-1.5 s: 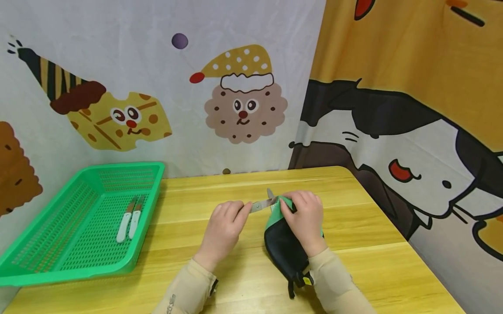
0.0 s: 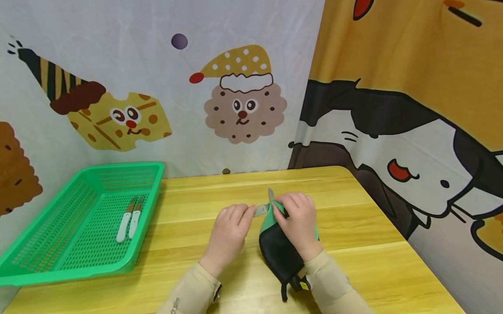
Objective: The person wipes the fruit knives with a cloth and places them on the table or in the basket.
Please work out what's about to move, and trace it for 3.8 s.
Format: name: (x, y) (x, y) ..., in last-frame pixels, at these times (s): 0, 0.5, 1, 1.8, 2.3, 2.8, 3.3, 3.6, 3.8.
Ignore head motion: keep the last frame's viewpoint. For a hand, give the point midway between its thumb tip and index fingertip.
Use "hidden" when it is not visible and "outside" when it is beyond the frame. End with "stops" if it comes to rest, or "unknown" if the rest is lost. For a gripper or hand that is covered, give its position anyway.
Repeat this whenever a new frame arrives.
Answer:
beige-handled fruit knife: (259, 210) (255, 207) (253, 204) (259, 211) (257, 209) (258, 205) (245, 206) (224, 204) (211, 201)
green and black cloth: (282, 243) (287, 238) (283, 239) (280, 244) (284, 239) (301, 220) (315, 217) (311, 220) (310, 220)
left hand: (252, 211) (246, 207) (242, 205) (251, 212) (250, 210) (248, 207) (236, 208) (214, 208) (199, 206)
right hand: (274, 201) (291, 193) (284, 196) (269, 204) (282, 197) (327, 179) (347, 179) (331, 185) (328, 187)

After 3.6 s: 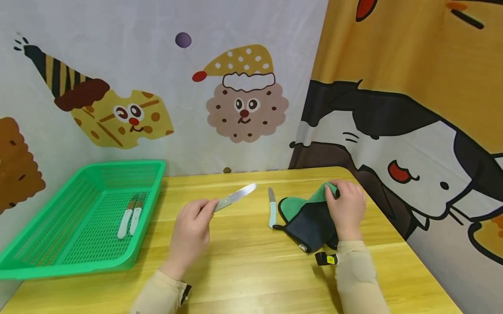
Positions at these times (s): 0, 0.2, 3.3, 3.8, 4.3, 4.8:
beige-handled fruit knife: (226, 201) (212, 198) hidden hidden (116, 221) (116, 221)
left hand: (216, 205) (201, 202) unknown
right hand: (332, 185) (329, 186) (323, 189) (318, 207) (311, 227) (309, 236)

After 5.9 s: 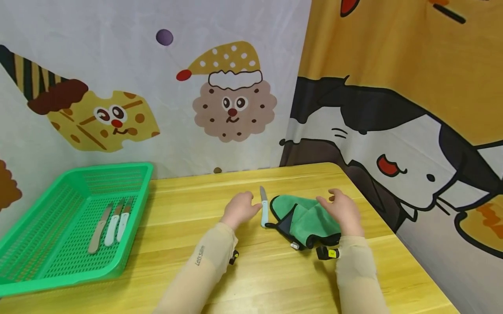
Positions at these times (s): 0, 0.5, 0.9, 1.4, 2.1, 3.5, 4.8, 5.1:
light-blue-handled fruit knife: (265, 207) (265, 207) (265, 205) (264, 195) (266, 203) (247, 192) (254, 200) (259, 206)
green and black cloth: (304, 222) (304, 221) (308, 220) (319, 203) (318, 204) (311, 204) (269, 224) (270, 226)
left hand: (258, 202) (267, 206) (269, 206) (269, 199) (263, 216) (247, 201) (253, 211) (256, 219)
right hand: (326, 196) (326, 208) (329, 200) (339, 183) (336, 183) (326, 182) (266, 201) (265, 203)

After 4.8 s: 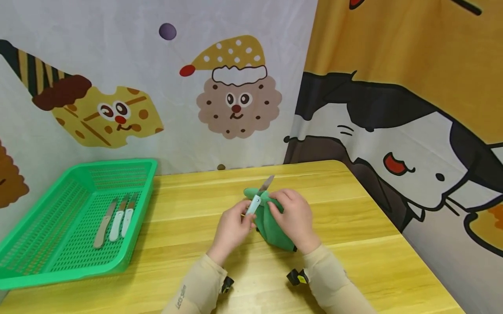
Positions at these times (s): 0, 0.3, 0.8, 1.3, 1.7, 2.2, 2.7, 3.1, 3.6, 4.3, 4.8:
light-blue-handled fruit knife: (258, 198) (262, 204) (262, 210) (263, 211) (251, 199) (252, 195) (257, 197) (260, 201) (259, 207) (261, 210) (251, 199)
green and black cloth: (273, 223) (273, 225) (277, 224) (282, 222) (286, 213) (283, 213) (269, 228) (268, 229) (271, 226) (279, 220) (280, 219)
left hand: (256, 210) (259, 218) (259, 222) (258, 223) (249, 208) (251, 204) (256, 208) (257, 212) (255, 217) (257, 222) (250, 208)
right hand: (270, 200) (269, 201) (278, 198) (288, 193) (294, 188) (293, 187) (271, 198) (271, 199) (279, 194) (291, 188) (287, 190)

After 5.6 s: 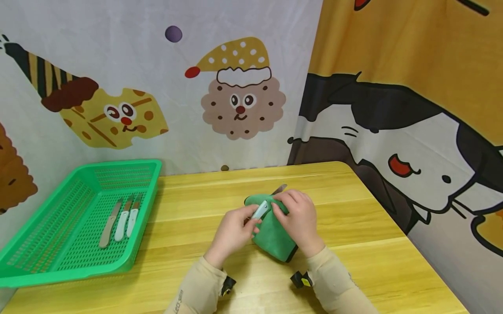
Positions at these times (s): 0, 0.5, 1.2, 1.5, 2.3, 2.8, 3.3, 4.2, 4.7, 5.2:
light-blue-handled fruit knife: (265, 206) (266, 208) (270, 210) (270, 209) (252, 195) (249, 188) (260, 195) (259, 206) (256, 206) (252, 198)
green and black cloth: (273, 230) (278, 226) (286, 220) (287, 218) (287, 216) (285, 216) (280, 221) (275, 230) (281, 224) (286, 216)
left hand: (262, 214) (263, 218) (267, 220) (266, 219) (249, 203) (242, 196) (250, 200) (251, 211) (247, 211) (245, 204)
right hand: (275, 200) (285, 194) (299, 187) (301, 186) (302, 187) (299, 187) (290, 191) (278, 198) (292, 191) (296, 189)

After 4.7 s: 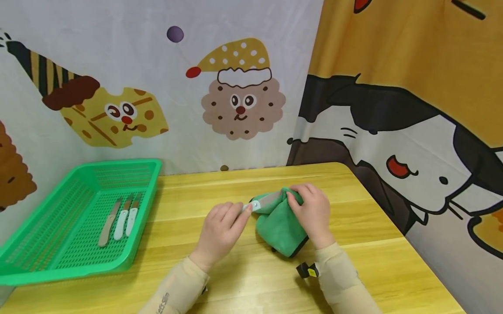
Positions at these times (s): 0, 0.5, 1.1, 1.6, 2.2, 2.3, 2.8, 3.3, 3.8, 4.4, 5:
light-blue-handled fruit knife: (256, 205) (252, 197) (260, 205) (260, 204) (257, 202) (256, 201) (260, 201) (249, 191) (263, 199) (263, 203) (252, 197)
green and black cloth: (281, 223) (285, 215) (271, 231) (276, 227) (285, 221) (285, 219) (275, 224) (280, 220) (270, 231) (275, 227) (293, 213)
left hand: (247, 210) (245, 204) (257, 210) (254, 210) (250, 205) (250, 205) (253, 205) (242, 196) (260, 206) (257, 209) (246, 203)
right hand: (291, 191) (296, 189) (270, 201) (284, 194) (301, 187) (300, 187) (281, 196) (289, 192) (276, 198) (286, 192) (309, 182)

